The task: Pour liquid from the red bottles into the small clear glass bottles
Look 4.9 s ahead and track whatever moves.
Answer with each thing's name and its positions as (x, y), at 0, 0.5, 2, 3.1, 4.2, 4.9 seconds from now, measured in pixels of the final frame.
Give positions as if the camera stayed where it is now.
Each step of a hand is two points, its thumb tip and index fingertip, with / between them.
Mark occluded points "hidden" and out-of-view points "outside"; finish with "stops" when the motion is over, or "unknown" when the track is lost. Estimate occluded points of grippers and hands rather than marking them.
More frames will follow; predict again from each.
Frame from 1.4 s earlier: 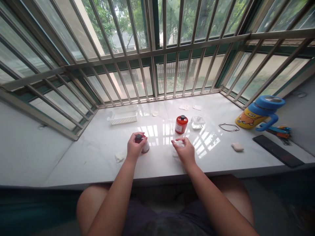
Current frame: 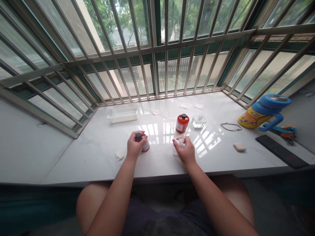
small black bottle cap: (139, 136) (139, 136) (138, 136) (136, 136) (123, 143) (118, 145)
left hand: (146, 136)/(143, 135) (146, 136)/(143, 135) (145, 136)/(142, 135) (139, 134)/(138, 133) (121, 142)/(124, 142) (172, 179)/(168, 161)

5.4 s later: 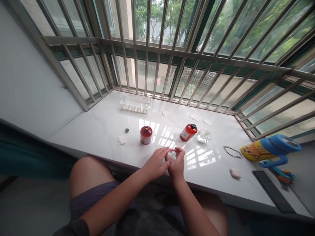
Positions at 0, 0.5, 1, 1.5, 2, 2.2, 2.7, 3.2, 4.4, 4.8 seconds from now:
red bottle with white label: (146, 135) (146, 135) (146, 135) (146, 135) (146, 134) (147, 132) (142, 148) (160, 170) (181, 159) (184, 161)
small square clear glass bottle: (166, 162) (166, 162) (166, 162) (166, 162) (166, 162) (166, 161) (165, 149) (169, 149) (157, 153) (158, 153)
white spray top with tube: (172, 155) (174, 153) (167, 156) (126, 135) (132, 132) stops
left hand: (170, 163)/(173, 151) (174, 158)/(173, 155) (167, 159)/(168, 150) (125, 139)/(127, 135) (151, 141)/(144, 127) (155, 136)/(146, 125) (151, 158)/(145, 138) (169, 191)/(172, 160) (157, 162)/(162, 146) (160, 161)/(166, 149)
right hand: (168, 154)/(175, 149) (167, 153)/(175, 149) (168, 153)/(173, 150) (168, 152)/(171, 151) (168, 152)/(170, 151) (167, 149)/(169, 150) (163, 143)/(167, 139) (158, 183)/(163, 158) (174, 161)/(185, 152) (175, 162)/(189, 156)

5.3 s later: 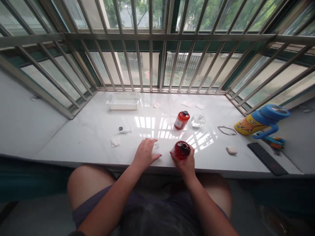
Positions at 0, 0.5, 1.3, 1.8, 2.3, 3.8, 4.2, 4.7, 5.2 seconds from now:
red bottle with white label: (182, 151) (180, 150) (179, 150) (180, 150) (181, 150) (167, 146) (169, 146) (172, 144) (172, 143)
left hand: (159, 154)/(157, 141) (159, 153)/(158, 140) (159, 153)/(158, 140) (158, 154)/(155, 142) (158, 154)/(154, 142) (160, 160)/(149, 141) stops
right hand: (172, 152)/(186, 145) (170, 151)/(185, 144) (170, 152)/(184, 144) (170, 152)/(185, 144) (170, 153)/(186, 145) (168, 149)/(167, 139) (169, 148)/(167, 138) (171, 145)/(165, 137) (172, 145)/(164, 137)

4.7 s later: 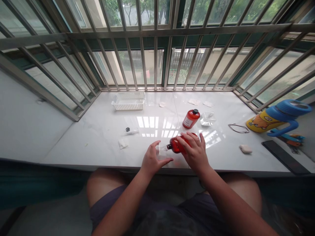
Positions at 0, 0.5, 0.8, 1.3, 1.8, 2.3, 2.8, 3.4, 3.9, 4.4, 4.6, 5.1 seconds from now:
red bottle with white label: (182, 144) (182, 142) (182, 142) (182, 143) (183, 142) (184, 142) (185, 141) (186, 140) stops
right hand: (182, 146)/(177, 137) (183, 145)/(175, 137) (183, 144)/(175, 137) (183, 144)/(175, 137) (183, 144)/(176, 137) (183, 144)/(177, 137) (184, 144)/(177, 137) (186, 142)/(177, 135) stops

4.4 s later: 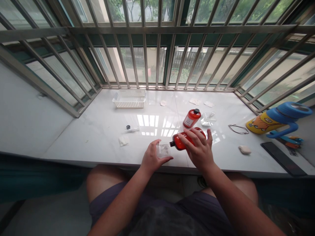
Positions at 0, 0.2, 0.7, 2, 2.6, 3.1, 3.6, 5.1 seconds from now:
red bottle with white label: (188, 138) (188, 138) (188, 138) (188, 137) (187, 137) (187, 136) (186, 135) (181, 136)
right hand: (187, 141)/(178, 133) (188, 140)/(179, 133) (187, 140)/(179, 134) (187, 139)/(179, 135) (188, 138)/(177, 135) (187, 138)/(177, 134) (185, 137)/(174, 134) (181, 138)/(169, 138)

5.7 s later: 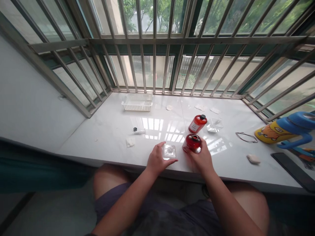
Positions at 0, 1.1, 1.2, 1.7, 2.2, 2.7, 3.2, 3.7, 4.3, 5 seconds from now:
small black bottle cap: (135, 129) (135, 129) (135, 129) (135, 129) (135, 129) (135, 129) (135, 129) (135, 129) (151, 138) (182, 155)
small square clear glass bottle: (169, 152) (169, 151) (169, 151) (169, 151) (170, 149) (170, 151) (170, 150) (170, 151) (167, 145) (167, 145)
white spray top with tube: (140, 132) (145, 131) (146, 130) (170, 139) (170, 146) (169, 148) (168, 148) (168, 148) (163, 140) (163, 140)
left hand: (176, 161)/(165, 143) (141, 134)/(145, 130) (145, 133)/(147, 128) (170, 143)/(169, 138) (174, 154)/(169, 139) (175, 156)/(168, 141) (175, 156)/(168, 141) (174, 157)/(167, 142) (143, 140)/(137, 127) (185, 153)/(182, 147)
right hand: (186, 147)/(195, 137) (201, 152)/(205, 146) (202, 151)/(205, 146) (202, 152)/(205, 146) (204, 157)/(208, 153) (175, 160)/(179, 148) (175, 166)/(179, 153) (174, 167)/(178, 154) (187, 179)/(186, 170) (188, 168)/(188, 157)

